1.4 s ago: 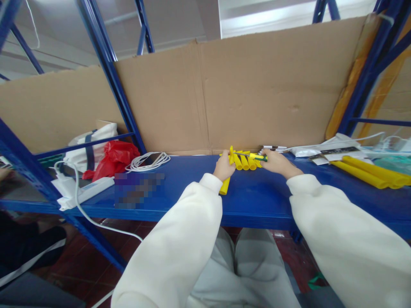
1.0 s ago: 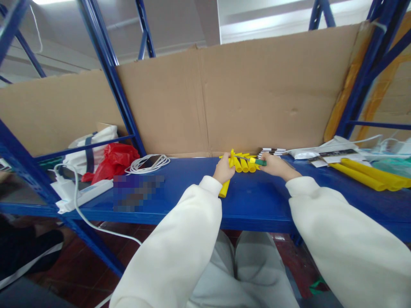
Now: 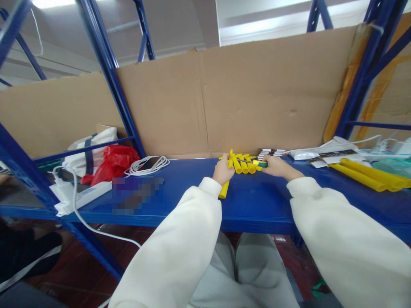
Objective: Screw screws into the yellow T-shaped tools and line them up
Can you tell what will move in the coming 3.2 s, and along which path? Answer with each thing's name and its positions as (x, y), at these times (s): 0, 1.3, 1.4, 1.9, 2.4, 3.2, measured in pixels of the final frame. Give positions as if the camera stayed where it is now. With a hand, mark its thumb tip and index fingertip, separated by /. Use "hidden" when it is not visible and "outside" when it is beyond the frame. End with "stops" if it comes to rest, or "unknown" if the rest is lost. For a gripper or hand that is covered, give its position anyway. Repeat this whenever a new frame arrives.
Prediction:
green and yellow screwdriver: (258, 163) (255, 176) stops
left hand: (232, 168)/(233, 158) (241, 173)/(247, 163) (242, 173)/(246, 164) (240, 171)/(244, 162) stops
right hand: (263, 168)/(260, 166) (244, 162)/(248, 165) (244, 163)/(249, 165) (255, 159)/(256, 162) (285, 166)/(282, 168) unknown

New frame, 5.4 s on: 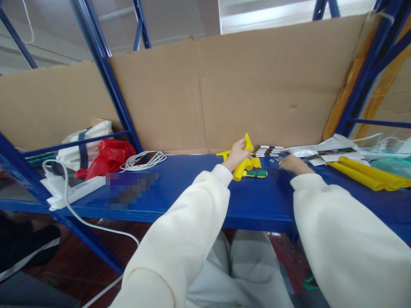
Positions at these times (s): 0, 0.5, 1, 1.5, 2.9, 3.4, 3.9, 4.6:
yellow T-shaped tool: (243, 160) (225, 167) (228, 165) (232, 169) (235, 170) (235, 170) (236, 170) (245, 167)
thin metal blade: hidden hidden hidden (262, 157) (285, 161) hidden hidden (286, 163)
left hand: (252, 152)/(253, 141) (230, 160)/(236, 143) (233, 162)/(240, 146) (235, 166)/(247, 159) (236, 170)/(246, 164) (236, 169)/(247, 164) (237, 170)/(248, 163) (243, 172)/(251, 166)

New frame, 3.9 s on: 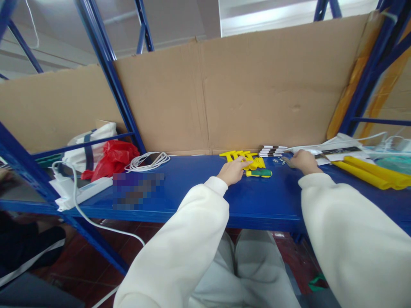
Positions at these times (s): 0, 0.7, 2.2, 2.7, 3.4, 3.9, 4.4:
yellow T-shaped tool: (240, 169) (249, 166) (250, 164) (249, 164) (251, 158) (255, 152) (219, 157)
left hand: (241, 170)/(252, 163) (247, 171)/(255, 166) (245, 169)/(253, 163) (246, 169)/(254, 159) (245, 168)/(251, 154) (244, 164)/(249, 152) (221, 159)/(222, 154)

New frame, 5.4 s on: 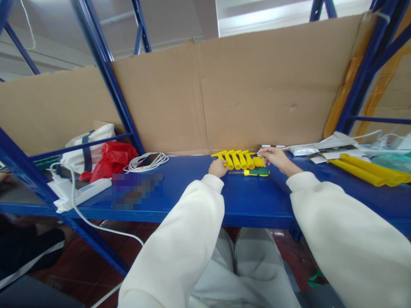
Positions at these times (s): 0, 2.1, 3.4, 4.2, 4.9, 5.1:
yellow T-shaped tool: (369, 167) hidden (244, 145) (236, 155) (215, 156) (212, 156)
left hand: (227, 169)/(227, 162) (229, 161)/(231, 154) (236, 156)/(237, 151) (226, 143)/(229, 145) (215, 141)/(219, 142) (213, 144)/(215, 144)

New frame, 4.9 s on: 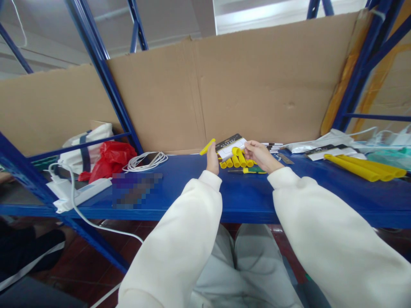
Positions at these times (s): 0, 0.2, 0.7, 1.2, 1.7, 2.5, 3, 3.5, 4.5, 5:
green and yellow screwdriver: (252, 170) (252, 170) (252, 170) (252, 170) (252, 170) (252, 170) (252, 170) (250, 170) (255, 158) (255, 158)
yellow T-shaped tool: (214, 154) (211, 155) (205, 154) (209, 155) (212, 154) (221, 156) (222, 162) (226, 165) (227, 171) (227, 171)
black and white card sleeve: (231, 146) (231, 148) (243, 142) (264, 144) (268, 144) (266, 143) (270, 142) stops
left hand: (213, 139)/(218, 141) (212, 143)/(213, 142) (211, 150)/(204, 145) (208, 150)/(207, 146) (216, 151)/(212, 146) (222, 151)/(218, 146) (222, 152)/(221, 149) (231, 157)/(231, 156) (233, 165)/(236, 163) (233, 164)/(236, 162)
right hand: (238, 140)/(247, 148) (239, 139)/(248, 148) (253, 136)/(259, 140) (272, 140)/(278, 139) (276, 137)/(277, 136) (272, 142)/(274, 136) (256, 153)/(256, 155) (248, 175)/(252, 173) (256, 161)/(256, 160) (256, 162)/(255, 161)

